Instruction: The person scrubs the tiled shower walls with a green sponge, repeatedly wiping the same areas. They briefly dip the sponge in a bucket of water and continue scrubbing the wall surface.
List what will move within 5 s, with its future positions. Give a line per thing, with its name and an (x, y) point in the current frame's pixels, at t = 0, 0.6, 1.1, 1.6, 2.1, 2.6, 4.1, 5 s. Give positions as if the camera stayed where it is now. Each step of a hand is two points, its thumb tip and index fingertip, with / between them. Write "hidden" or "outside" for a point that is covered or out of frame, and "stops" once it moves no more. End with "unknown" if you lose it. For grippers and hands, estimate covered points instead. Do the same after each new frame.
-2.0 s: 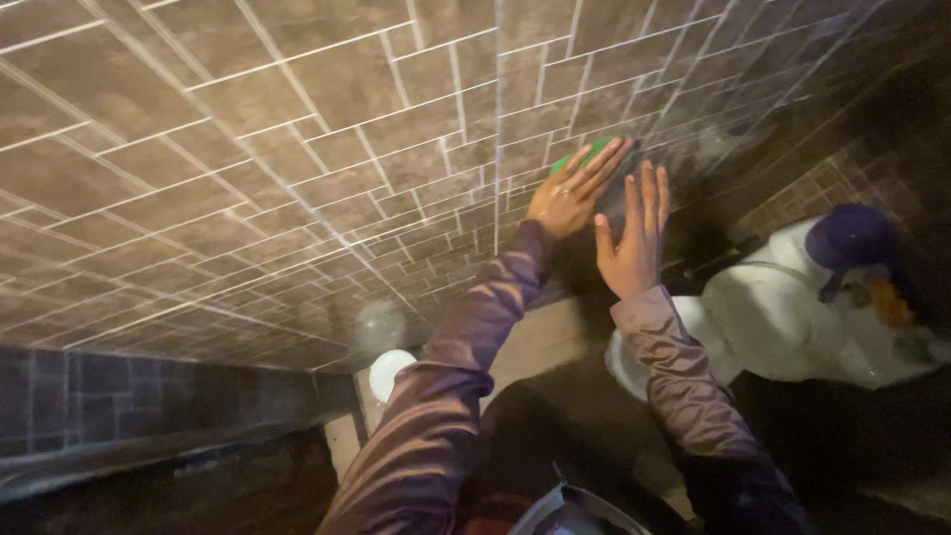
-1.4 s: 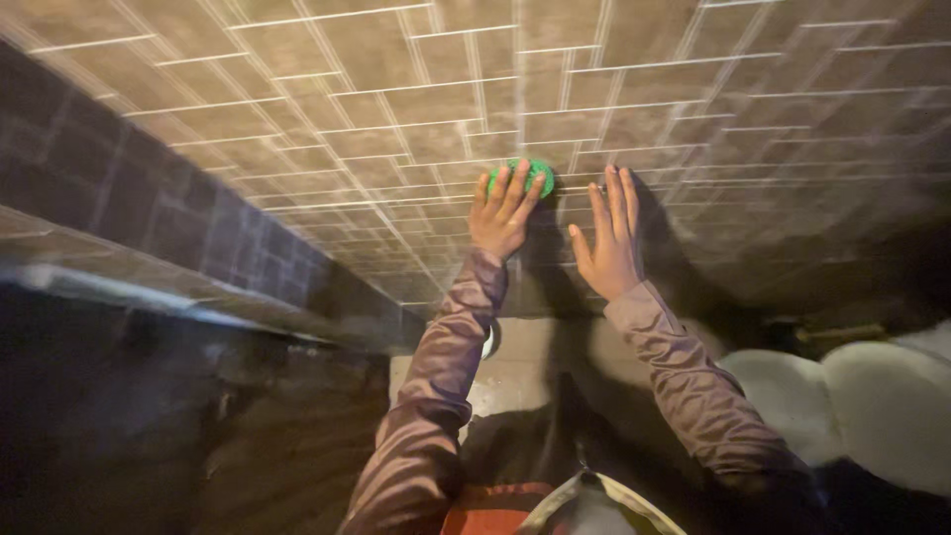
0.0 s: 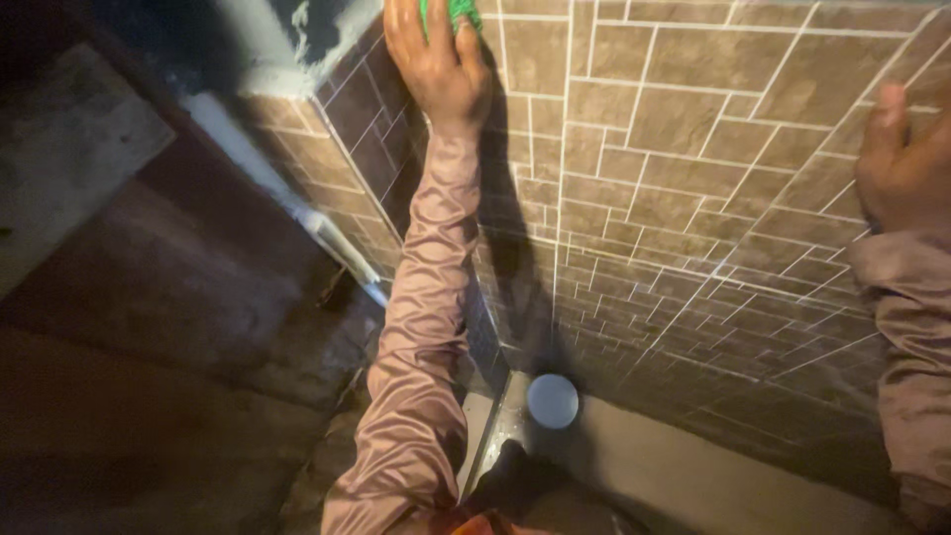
green mesh sponge: (449, 12) (670, 17) outside outside outside (807, 50) (820, 129) outside
left hand: (462, 20)/outside (696, 62)/outside outside outside outside (782, 98)/(833, 32) (841, 171)/(862, 116) outside
right hand: (866, 120)/(948, 47) (787, 96)/(872, 8) outside outside outside (824, 170)/(900, 115) (828, 218)/(889, 167) outside

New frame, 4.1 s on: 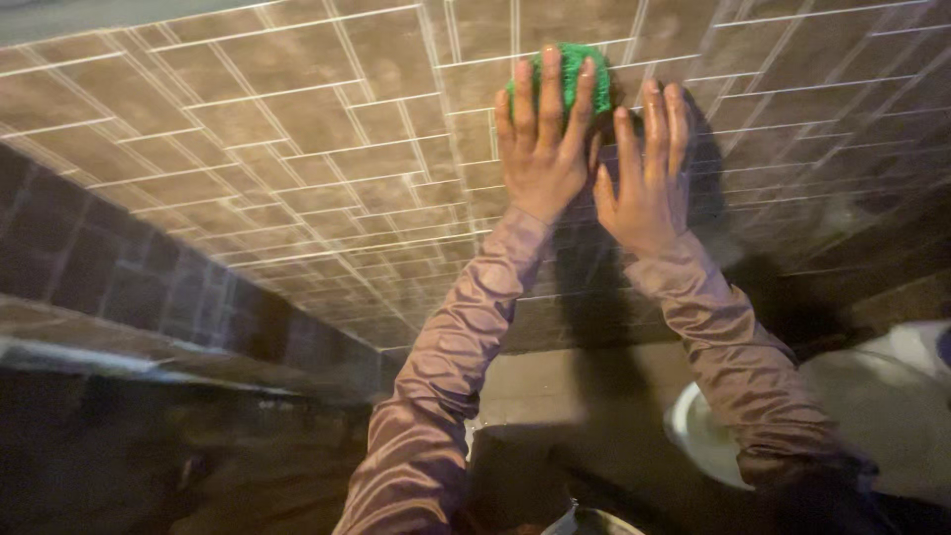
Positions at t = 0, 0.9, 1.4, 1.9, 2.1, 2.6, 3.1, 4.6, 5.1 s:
green mesh sponge: (563, 83) (813, 150) (546, 157) (332, 195) (258, 208) (326, 262) (523, 250) hidden hidden
left hand: (595, 115)/(588, 65) (801, 197)/(848, 145) (544, 185)/(577, 148) (358, 212)/(343, 179) (296, 219)/(260, 191) (369, 262)/(320, 248) (541, 269)/(532, 244) unknown
right hand: (601, 161)/(625, 104) (790, 233)/(835, 196) (592, 226)/(618, 181) (482, 246)/(498, 195) (486, 242)/(502, 192) (503, 276)/(512, 232) (559, 308)/(576, 266) unknown

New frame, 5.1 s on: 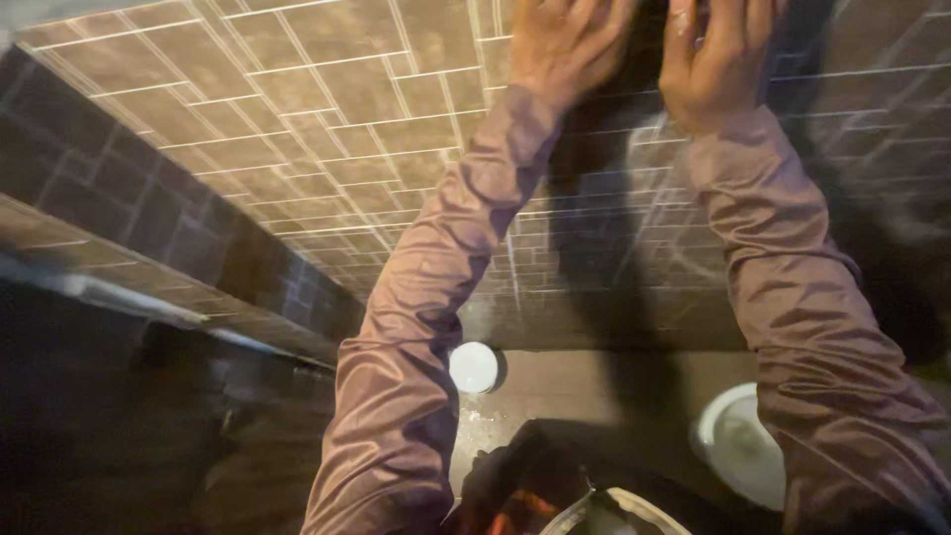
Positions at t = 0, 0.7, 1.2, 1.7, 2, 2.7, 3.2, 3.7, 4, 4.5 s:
green mesh sponge: hidden (202, 17) (101, 36) (406, 2) outside outside (718, 46) (391, 78) (221, 91) (287, 126)
left hand: (619, 27)/outside (203, 23)/outside (155, 64)/(68, 16) (438, 25)/outside (688, 24)/outside outside (705, 91)/(760, 28) (409, 115)/(385, 54) (278, 105)/(198, 67) (340, 129)/(267, 105)
right hand: (681, 13)/outside (453, 26)/outside (423, 19)/outside (463, 41)/outside (704, 72)/(748, 5) (949, 163)/outside (737, 126)/(766, 93) (507, 159)/(506, 115) (491, 154)/(498, 118) (492, 157)/(496, 106)

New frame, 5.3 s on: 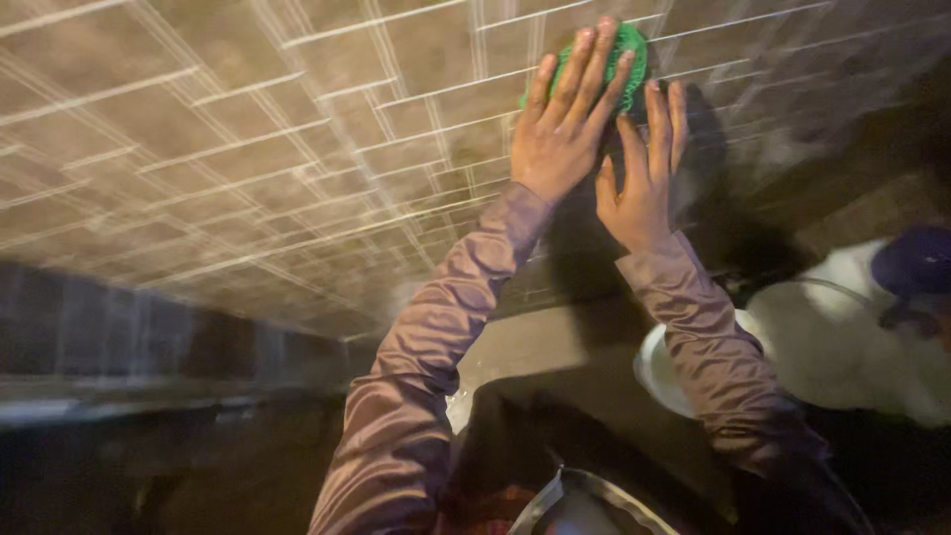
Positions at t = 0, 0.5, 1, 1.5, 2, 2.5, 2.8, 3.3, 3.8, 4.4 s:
green mesh sponge: (591, 71) (805, 90) (611, 144) (361, 196) (194, 249) outside outside (41, 48) outside hidden
left hand: (600, 106)/(622, 50) (777, 136)/(831, 84) (604, 186)/(646, 139) (369, 214)/(374, 180) (231, 247)/(170, 231) (11, 111)/outside outside (108, 57)/outside (479, 24)/outside (889, 14)/outside
right hand: (605, 156)/(617, 116) (766, 191)/(805, 150) (596, 219)/(632, 168) (461, 248)/(461, 207) (387, 274)/(377, 238) (387, 146)/(371, 86) (460, 39)/outside (392, 50)/outside (508, 63)/outside (916, 71)/outside

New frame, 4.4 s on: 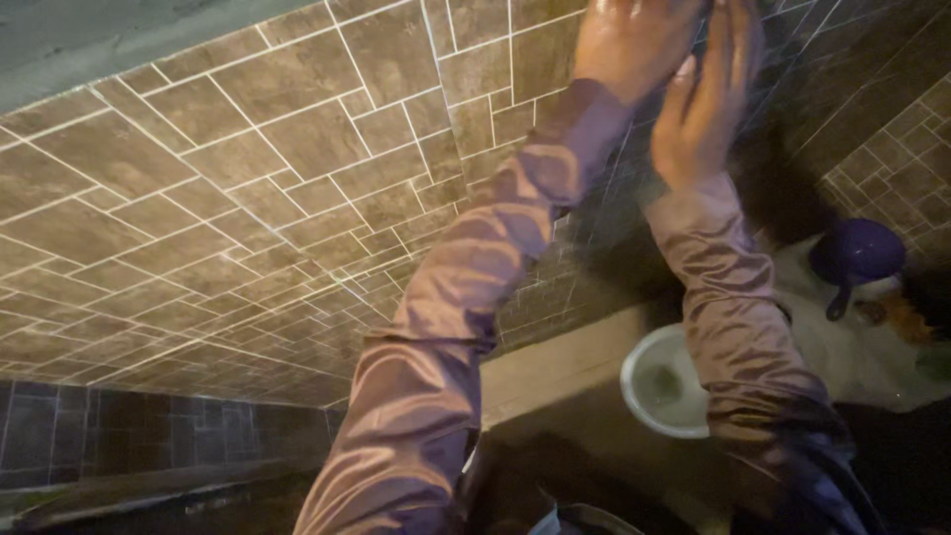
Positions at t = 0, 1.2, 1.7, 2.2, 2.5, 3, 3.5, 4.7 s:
green mesh sponge: hidden (134, 171) outside (282, 194) (433, 145) (632, 100) (476, 167) (138, 316)
left hand: (682, 23)/(684, 4) (183, 192)/(111, 156) (50, 263)/outside (327, 202)/(287, 169) (452, 166)/(451, 125) (635, 143)/(658, 86) (480, 198)/(494, 154) (179, 296)/(100, 314)
right hand: (690, 60)/(721, 1) (314, 204)/(299, 147) (304, 233)/(285, 179) (379, 225)/(377, 172) (471, 208)/(475, 160) (607, 201)/(626, 160) (481, 237)/(493, 195) (371, 276)/(367, 230)

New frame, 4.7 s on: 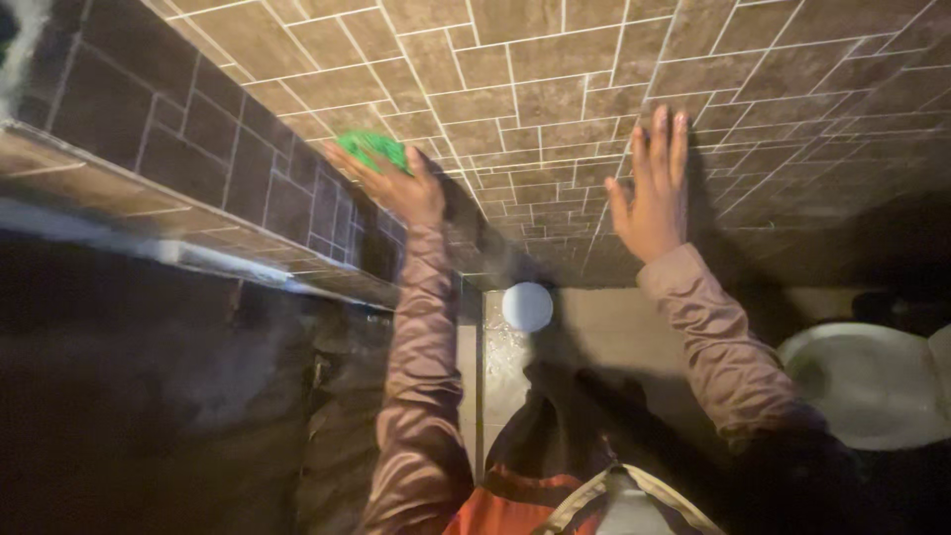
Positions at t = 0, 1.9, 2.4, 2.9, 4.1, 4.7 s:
green mesh sponge: (373, 153) hidden hidden hidden (116, 57) (514, 220)
right hand: (608, 183)/(636, 128) outside (946, 28)/outside outside (342, 71)/outside (503, 247)/(530, 220)

